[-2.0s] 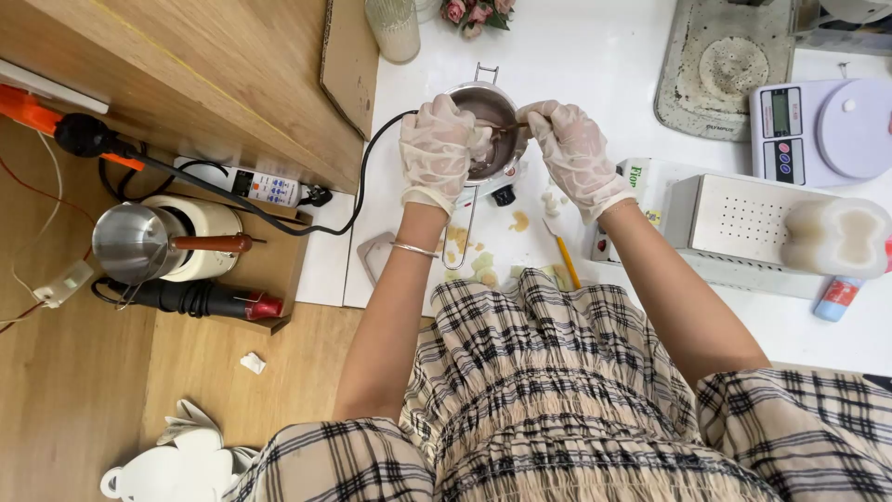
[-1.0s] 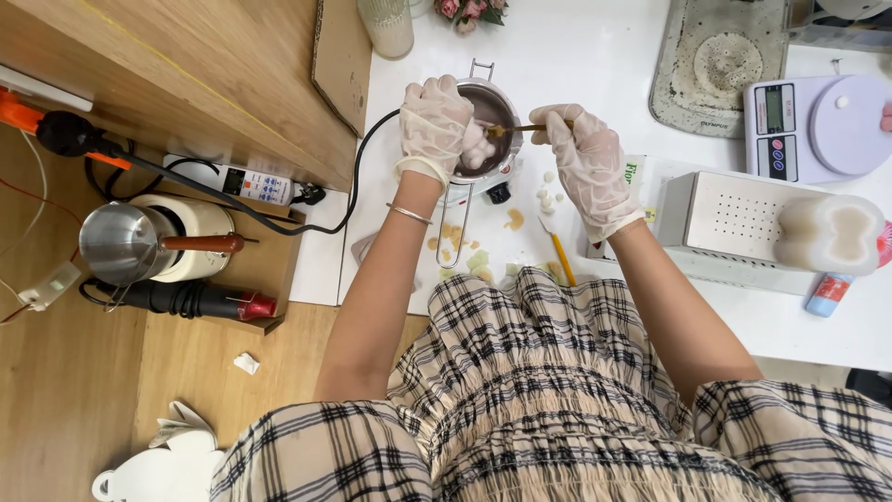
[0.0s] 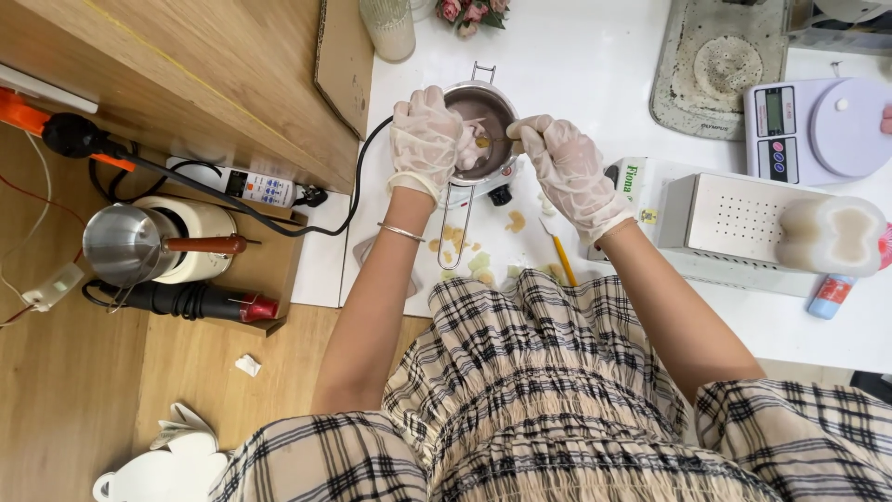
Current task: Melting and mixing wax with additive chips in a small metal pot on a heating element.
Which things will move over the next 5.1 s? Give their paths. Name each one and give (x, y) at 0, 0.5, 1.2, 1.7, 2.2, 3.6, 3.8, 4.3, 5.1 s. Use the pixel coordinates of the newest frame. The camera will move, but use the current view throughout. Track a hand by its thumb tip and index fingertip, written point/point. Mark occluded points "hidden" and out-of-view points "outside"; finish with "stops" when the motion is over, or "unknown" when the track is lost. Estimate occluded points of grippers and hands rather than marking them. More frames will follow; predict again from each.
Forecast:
long gold spoon: (510, 138) (502, 114) (483, 126) (528, 132) (520, 139) (498, 149) (505, 146) (526, 141) (511, 141)
left hand: (447, 132)/(445, 128) (446, 125)/(441, 120) (465, 140)/(455, 141) (459, 136)/(454, 130) (463, 133)/(453, 128) (462, 119)/(453, 120) (467, 124)/(452, 131) (474, 131)/(457, 136) (456, 133)/(448, 131)
right hand: (523, 133)/(516, 132) (511, 121)/(501, 109) (494, 131)/(480, 123) (541, 123)/(532, 125) (531, 137)/(525, 130) (514, 146)/(508, 144) (521, 147)/(515, 146) (537, 136)/(531, 138) (525, 139)/(518, 136)

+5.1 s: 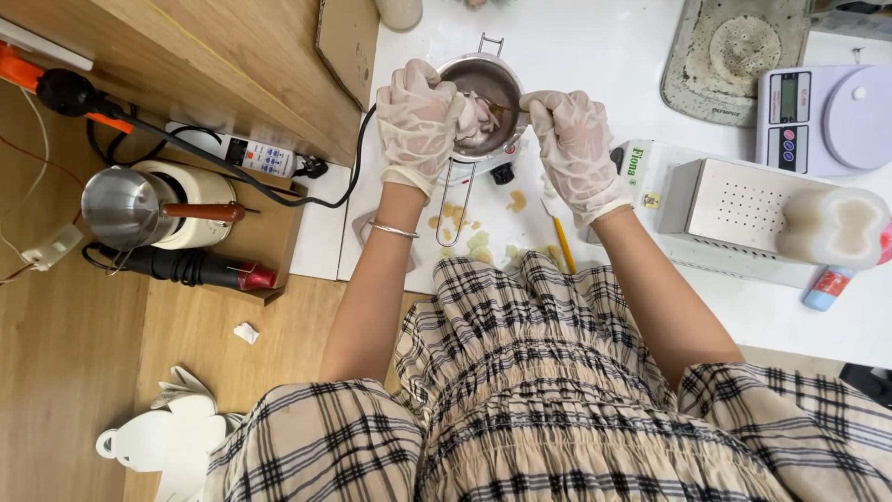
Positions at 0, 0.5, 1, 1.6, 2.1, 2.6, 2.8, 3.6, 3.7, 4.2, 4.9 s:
long gold spoon: (519, 110) (517, 105) (514, 106) (521, 126) (528, 114) (520, 90) (525, 99) (539, 112) (537, 112) stops
left hand: (460, 101)/(452, 99) (455, 95)/(446, 90) (467, 94)/(456, 87) (464, 99)/(458, 94) (468, 106)/(461, 99) (459, 109)/(452, 101) (469, 103)/(461, 104) (457, 133)/(431, 101) (469, 131)/(441, 96) (478, 104)/(476, 112) (470, 114)/(461, 112)
right hand: (533, 109)/(526, 106) (533, 110)/(525, 104) (531, 106)/(523, 101) (536, 107)/(531, 119) (540, 104)/(538, 104) (536, 84)/(529, 83) (536, 89)/(527, 91) (561, 99)/(551, 104) (555, 99)/(548, 103) (553, 98)/(544, 103) (547, 94)/(540, 100)

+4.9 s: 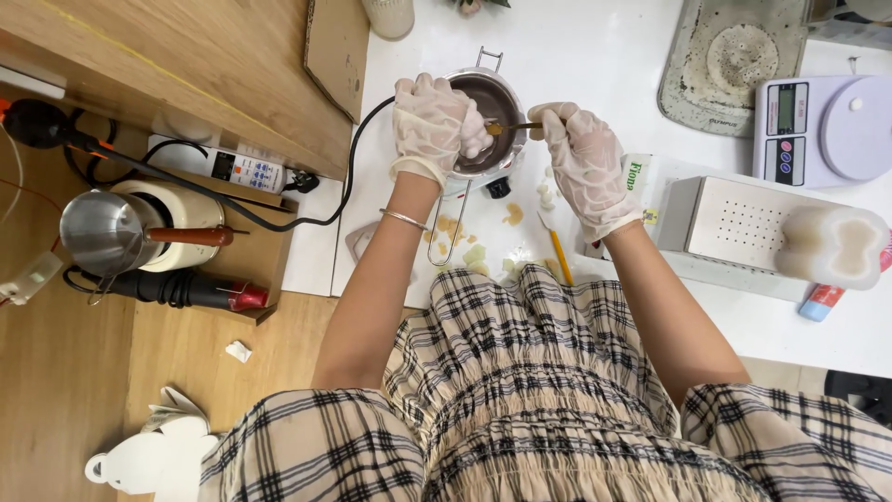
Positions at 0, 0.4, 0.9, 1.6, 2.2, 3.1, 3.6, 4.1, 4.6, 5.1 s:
long gold spoon: (528, 127) (536, 123) (535, 126) (537, 128) (512, 136) (484, 167) (503, 143) (519, 122) (513, 142) (498, 123)
left hand: (464, 128)/(454, 125) (465, 124)/(453, 110) (434, 112)/(434, 98) (436, 96)/(435, 88) (473, 117)/(468, 123) (471, 122)/(473, 123) (473, 121)/(471, 122) (455, 117)/(449, 121) (481, 146)/(467, 110) (453, 106)/(450, 99)
right hand: (543, 113)/(535, 118) (558, 113)/(550, 116) (558, 116)/(548, 120) (563, 120)/(551, 120) (527, 137)/(519, 125) (493, 184)/(486, 168) (491, 145)/(491, 138) (538, 115)/(518, 115) (530, 122)/(520, 135) (515, 133)/(504, 126)

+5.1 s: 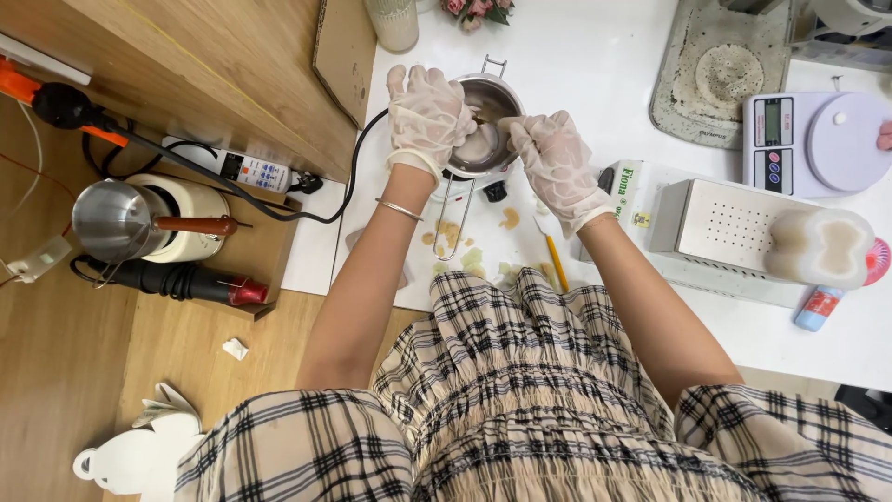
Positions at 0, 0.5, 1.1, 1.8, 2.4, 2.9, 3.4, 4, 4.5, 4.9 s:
pale pink wax bear: (474, 139) (448, 134) (456, 130) (464, 144) (462, 145) (464, 143) (460, 144) (467, 142) (472, 133) (464, 144)
long gold spoon: (499, 124) (492, 136) (492, 150) (489, 143) (497, 115) (527, 132) (537, 156) (546, 167) (544, 172) (541, 173)
left hand: (458, 110)/(454, 104) (426, 112)/(424, 107) (446, 129)/(438, 110) (432, 144)/(444, 130) (459, 156)/(460, 146) (456, 145)/(456, 130) (449, 162)/(443, 148) (467, 131)/(464, 121) (467, 133)/(455, 120) (487, 217)/(447, 201)
right hand: (515, 132)/(504, 127) (509, 138)/(499, 132) (489, 224)/(494, 206) (493, 160)/(496, 152) (503, 118)/(496, 115) (540, 139)/(532, 128) (558, 167)/(556, 154) (566, 187)/(569, 180) (561, 188)/(565, 185) (556, 191)/(562, 186)

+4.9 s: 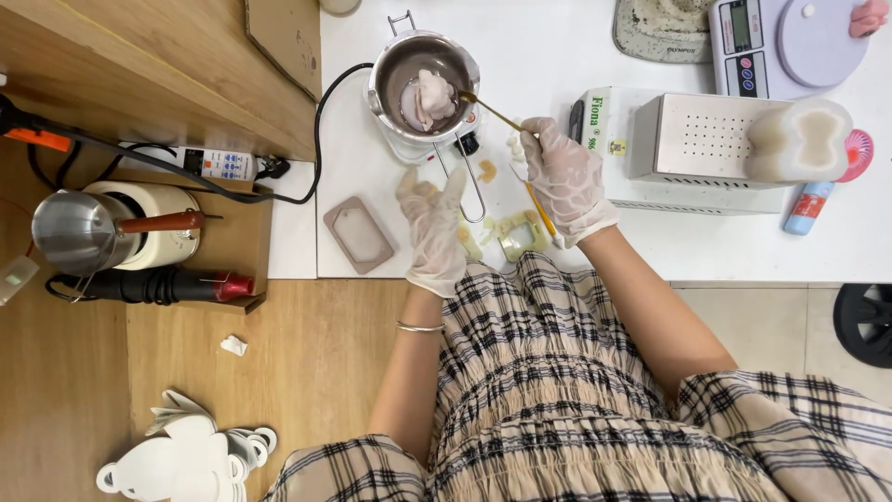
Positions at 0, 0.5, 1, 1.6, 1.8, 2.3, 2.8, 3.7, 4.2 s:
long gold spoon: (506, 120) (609, 181) (690, 152) (683, 161) stops
yellow-handled scraper tool: (539, 208) (539, 208) (539, 208) (539, 208) (527, 195) (526, 102) (489, 61) (489, 77) (482, 93)
left hand: (457, 176)/(415, 166) (465, 174)/(474, 173) (462, 166)/(473, 178) (447, 164)/(468, 175) (448, 168)/(468, 182) (429, 173)/(444, 189) (418, 168)/(427, 189) stops
right hand: (524, 136)/(530, 130) (617, 206)/(615, 223) (684, 185)/(690, 204) (676, 229)/(683, 219) (543, 208)/(552, 210) (525, 106)/(530, 102) (503, 49)/(488, 51) (512, 64)/(503, 61) (504, 94)/(502, 85)

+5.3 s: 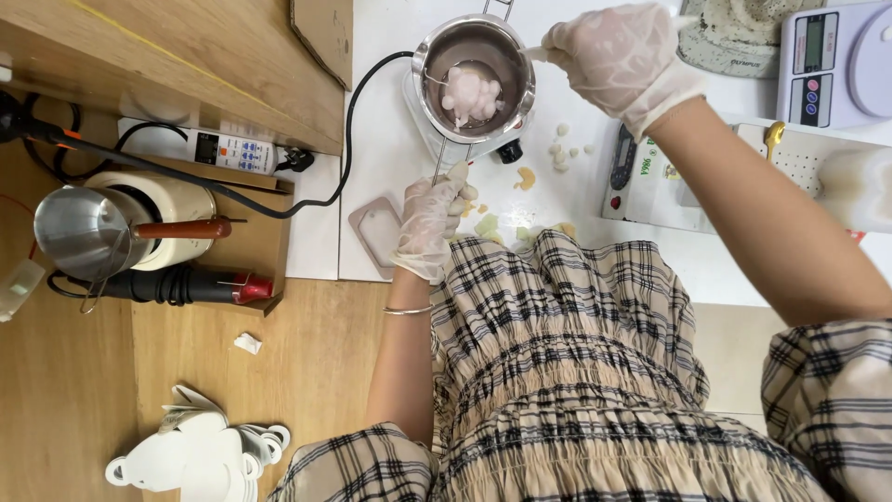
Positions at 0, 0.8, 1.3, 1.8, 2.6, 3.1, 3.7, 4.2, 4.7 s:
yellow-handled scraper tool: (546, 54) hidden hidden hidden (514, 116) (503, 130) (518, 116) (531, 106) hidden
left hand: (464, 167)/(466, 195) (465, 162)/(472, 188) (469, 162)/(476, 190) (467, 164)/(474, 192) (467, 167)/(474, 196) (469, 168)/(478, 196) (470, 171)/(478, 191) (471, 173)/(479, 193) (477, 175)/(484, 197)
right hand: (545, 50)/(558, 43) (539, 38)/(551, 34) (532, 35)/(547, 31) unknown

